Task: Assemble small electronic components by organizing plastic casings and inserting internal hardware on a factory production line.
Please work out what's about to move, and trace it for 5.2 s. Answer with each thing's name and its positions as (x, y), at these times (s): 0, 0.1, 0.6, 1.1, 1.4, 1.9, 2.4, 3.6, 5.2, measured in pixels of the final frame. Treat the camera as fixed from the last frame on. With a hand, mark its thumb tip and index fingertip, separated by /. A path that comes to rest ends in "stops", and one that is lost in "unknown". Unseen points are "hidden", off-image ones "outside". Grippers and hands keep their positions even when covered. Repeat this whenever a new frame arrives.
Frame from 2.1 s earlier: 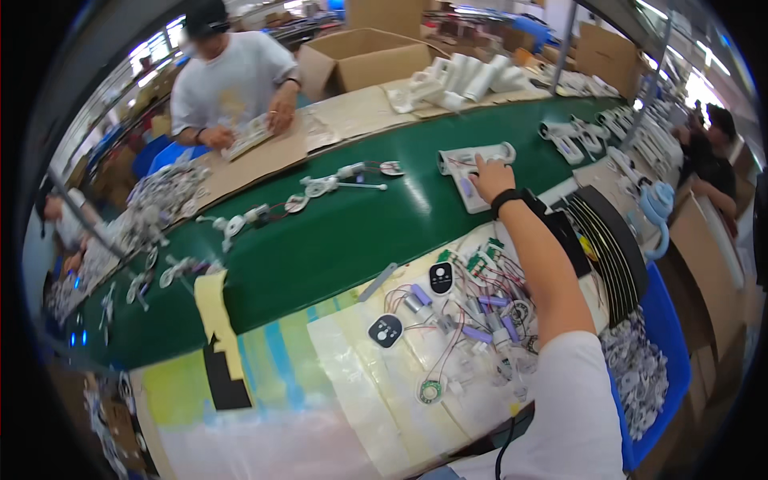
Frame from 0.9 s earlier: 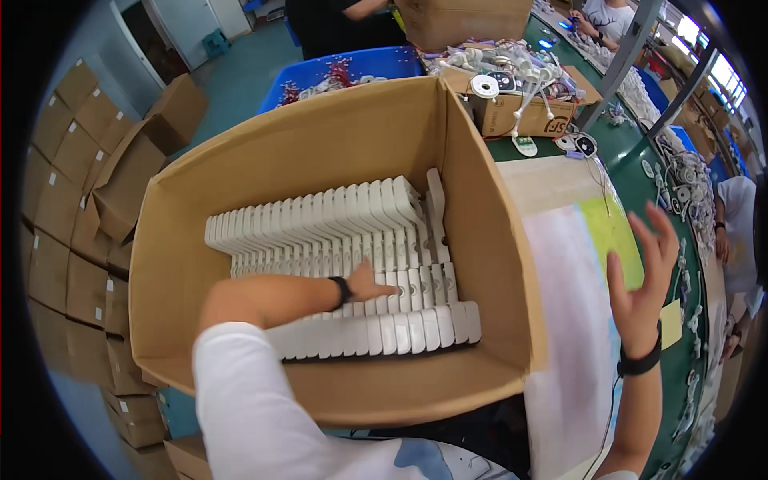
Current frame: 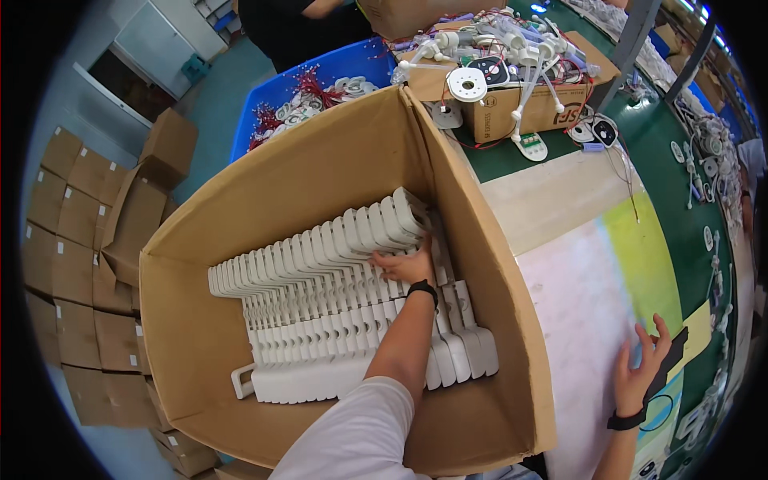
bunch of white plastic casings: (394, 238) (398, 237) (394, 234) (387, 229) (362, 231) (635, 51) (590, 179) (577, 151) (577, 151)
bunch of white plastic casings: (336, 258) (336, 258) (336, 258) (336, 258) hidden hidden hidden (342, 257) (712, 264)
left hand: (424, 235)/(370, 252) (429, 233)/(375, 250) (422, 225)/(372, 249) (411, 223)/(353, 242) (361, 224)/(294, 219) outside (608, 166)/(528, 68) (380, 252)/(323, 264) unknown
right hand: (632, 348)/(641, 329) (632, 352)/(641, 333) (636, 379)/(646, 361) (648, 410)/(658, 397) (644, 413)/(654, 401) (630, 419)/(642, 412) (626, 442)/(638, 436) (647, 266)/(660, 256) (641, 156)/(636, 153)

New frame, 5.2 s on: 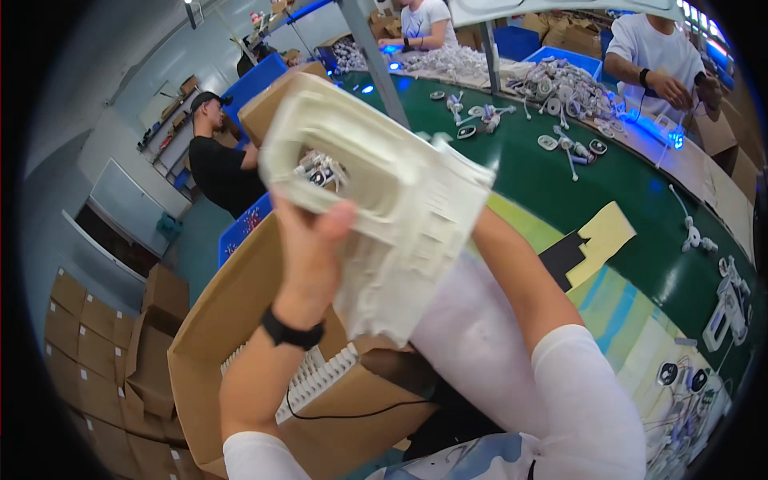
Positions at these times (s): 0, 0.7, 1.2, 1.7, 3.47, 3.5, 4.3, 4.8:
bunch of white plastic casings: (378, 204) (390, 244) (377, 241) (365, 232) stops
bunch of white plastic casings: (235, 364) (235, 364) (235, 364) (235, 361) (465, 291) (461, 286) (418, 264) (418, 264)
yellow sheet with black foam pads: (586, 247) (586, 247) (586, 247) hidden (559, 259) (564, 263) (586, 271) (586, 271)
left hand: (340, 205)/(295, 174) (399, 230)/(336, 198) (301, 405)/(256, 398) (271, 371)/(249, 401) (467, 273)/(385, 239) (463, 271)/(379, 235) (174, 332)/(155, 325) (257, 401)/(251, 389)
right hand: (420, 171)/(420, 172) (433, 274)/(436, 204) (443, 259)/(458, 202) (466, 259)/(480, 227) (549, 320)/(543, 292) (558, 325)/(551, 298) (512, 303)/(516, 261) (538, 295)/(556, 244)

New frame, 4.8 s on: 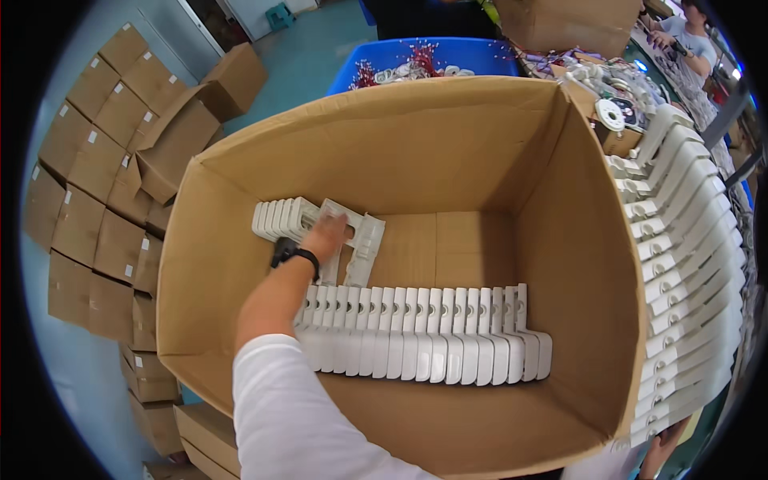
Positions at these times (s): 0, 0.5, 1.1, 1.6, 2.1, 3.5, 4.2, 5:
bunch of white plastic casings: (288, 224) (298, 231) (310, 231) (320, 219) hidden (711, 387) (670, 376) (692, 413)
single white casing half: hidden hidden hidden hidden (630, 456) (638, 427) hidden hidden
left hand: (340, 242)/(346, 224) (335, 244)/(332, 241) (335, 231)/(294, 235) (340, 212)/(294, 212) (399, 64)/(339, 39) unknown
right hand: (659, 430)/(693, 409) (653, 442)/(684, 423) (649, 444)/(685, 439) unknown

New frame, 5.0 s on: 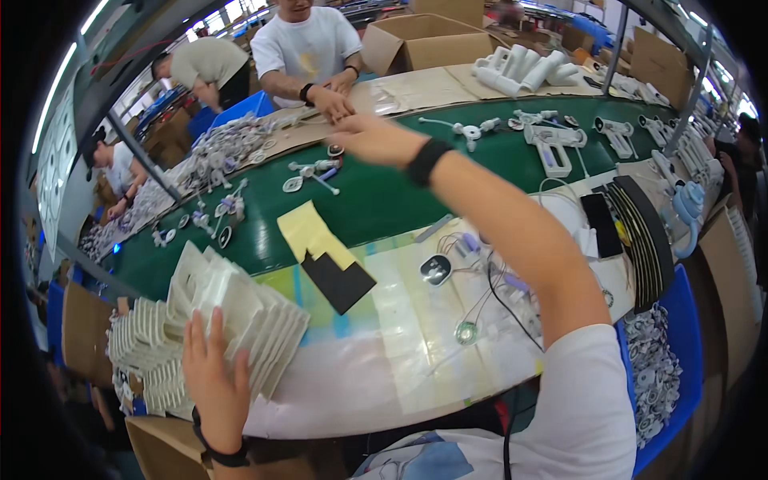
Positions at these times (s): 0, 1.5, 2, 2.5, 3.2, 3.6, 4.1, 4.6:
bunch of white plastic casings: (234, 318) (243, 331) stops
single white casing half: hidden (373, 328) (381, 331) (387, 328) (381, 310) (379, 379) (378, 367) (383, 363)
wired motor and battery assembly: (312, 174) (472, 145) (372, 182) (372, 182) (402, 158) (641, 144) (536, 243) (550, 277)
wired motor and battery assembly: (470, 130) (470, 130) (450, 145) (440, 148) (410, 143) (656, 135) (544, 240) (562, 277)
left hand: (234, 357)/(212, 311) (363, 373)/(369, 356) (369, 367)/(374, 349) (377, 366)/(381, 350) (368, 364)/(375, 345) (368, 395)/(353, 398) (411, 409)/(413, 383) (529, 390)/(543, 352)
right hand: (326, 142)/(334, 145) (488, 130)/(490, 131) (440, 113)/(447, 112) (441, 126)/(436, 106) (414, 143)/(408, 119) (652, 55)/(647, 25) (525, 220)/(540, 183) (655, 178)/(636, 139)

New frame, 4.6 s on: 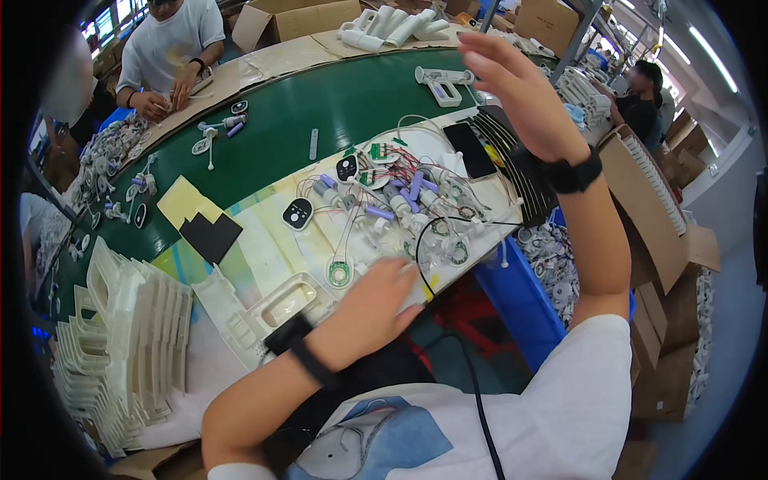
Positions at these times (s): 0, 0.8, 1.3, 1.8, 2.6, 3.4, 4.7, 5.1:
left hand: (416, 312)/(417, 269) (466, 237)/(461, 220) (474, 269)/(477, 244) (463, 247)/(468, 235) (474, 304)/(472, 252) (423, 291)/(444, 232) (401, 268)/(388, 239) (380, 285)/(362, 240)

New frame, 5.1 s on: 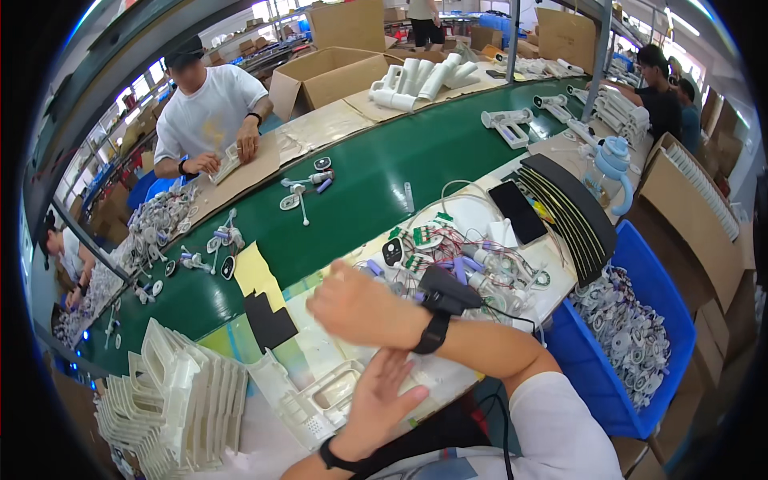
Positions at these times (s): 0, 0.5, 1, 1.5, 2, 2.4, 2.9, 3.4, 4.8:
single white casing half: (310, 402) (310, 402) (310, 402) (310, 402) (310, 402) (305, 399) (359, 398) (363, 373) (317, 404)
wired motor and battery assembly: (306, 187) (306, 187) (306, 187) (306, 187) (306, 187) (306, 187) (306, 187) (346, 175) (310, 331)
left hand: (418, 387)/(401, 341) (344, 368)/(331, 341) (342, 365)/(334, 344) (338, 363)/(331, 343) (426, 390)/(420, 342) (342, 444)/(336, 404) (377, 440)/(384, 416) (337, 424)/(342, 411) (278, 341)/(278, 327)
right hand: (328, 318)/(327, 312) (352, 307)/(349, 296) (356, 314)/(352, 293) (380, 292)/(366, 269) (316, 316)/(313, 299) (384, 346)/(373, 331) (354, 201)/(357, 188) (349, 161)/(360, 157) (318, 318)/(312, 308)

